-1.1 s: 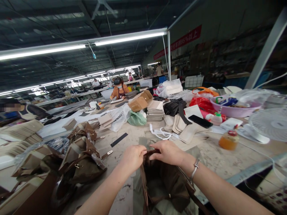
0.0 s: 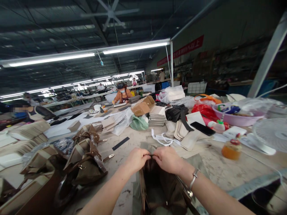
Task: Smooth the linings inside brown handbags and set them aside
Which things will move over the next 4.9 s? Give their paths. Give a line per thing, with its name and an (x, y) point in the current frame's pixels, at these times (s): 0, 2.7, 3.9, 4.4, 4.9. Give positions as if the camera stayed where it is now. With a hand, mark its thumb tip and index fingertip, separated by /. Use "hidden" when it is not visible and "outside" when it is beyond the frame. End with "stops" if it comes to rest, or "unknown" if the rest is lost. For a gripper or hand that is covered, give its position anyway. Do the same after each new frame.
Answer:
brown handbag: (162, 188) (151, 179) (152, 177) (151, 179) (153, 182)
right hand: (154, 156)/(156, 160) (170, 192)/(162, 187) unknown

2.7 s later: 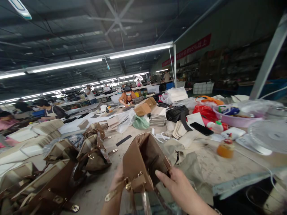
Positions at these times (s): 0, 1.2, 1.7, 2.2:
brown handbag: (143, 164) (148, 167) (147, 169) (148, 171)

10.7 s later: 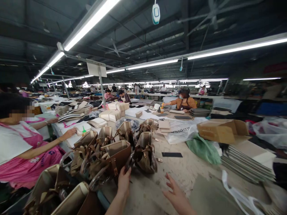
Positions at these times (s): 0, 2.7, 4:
brown handbag: (116, 159) (129, 172) (129, 172)
brown handbag: (145, 153) outside outside
left hand: (131, 167)/(129, 166) outside outside

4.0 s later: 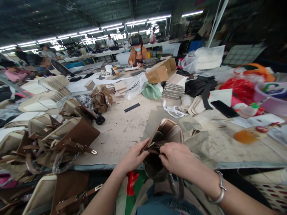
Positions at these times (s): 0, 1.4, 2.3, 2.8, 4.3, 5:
brown handbag: (162, 148) (160, 146) (156, 147) (160, 148) (158, 145) (158, 145)
left hand: (148, 153)/(152, 139) (161, 154)/(159, 149) (151, 171)/(151, 169) (147, 155)/(138, 139) (148, 142)/(147, 140) (148, 141)/(148, 141)
right hand: (162, 154)/(164, 157) (166, 143)/(166, 141) (169, 135)/(163, 131) (164, 133)/(161, 134) (158, 130)/(159, 132) (158, 128)/(159, 130)

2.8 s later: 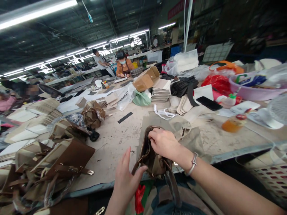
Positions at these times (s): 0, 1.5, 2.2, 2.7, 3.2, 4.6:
left hand: (141, 165)/(130, 149) (141, 150)/(141, 148) (141, 150)/(142, 149) (141, 150)/(143, 149) (142, 141)/(141, 142) (141, 133)/(139, 138)
right hand: (153, 138)/(152, 140) (148, 136)/(150, 138) (148, 135)/(149, 136) (147, 135)/(146, 133) (147, 135)/(147, 134) (148, 134)/(149, 128)

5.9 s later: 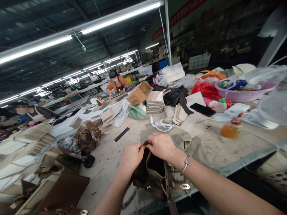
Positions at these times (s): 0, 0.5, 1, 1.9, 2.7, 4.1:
brown handbag: (152, 171) (151, 171) (152, 171) (152, 170) (151, 169) (155, 165)
left hand: (144, 146)/(143, 151) (146, 145)/(146, 147) (147, 143)/(144, 150) (144, 142)/(144, 146) (127, 161)/(127, 155) (158, 157)/(157, 154)
right hand: (148, 146)/(152, 145) (170, 178)/(170, 183) (174, 197)/(166, 186) (175, 195)/(165, 167) (174, 155)/(166, 154) (164, 152)/(159, 151)

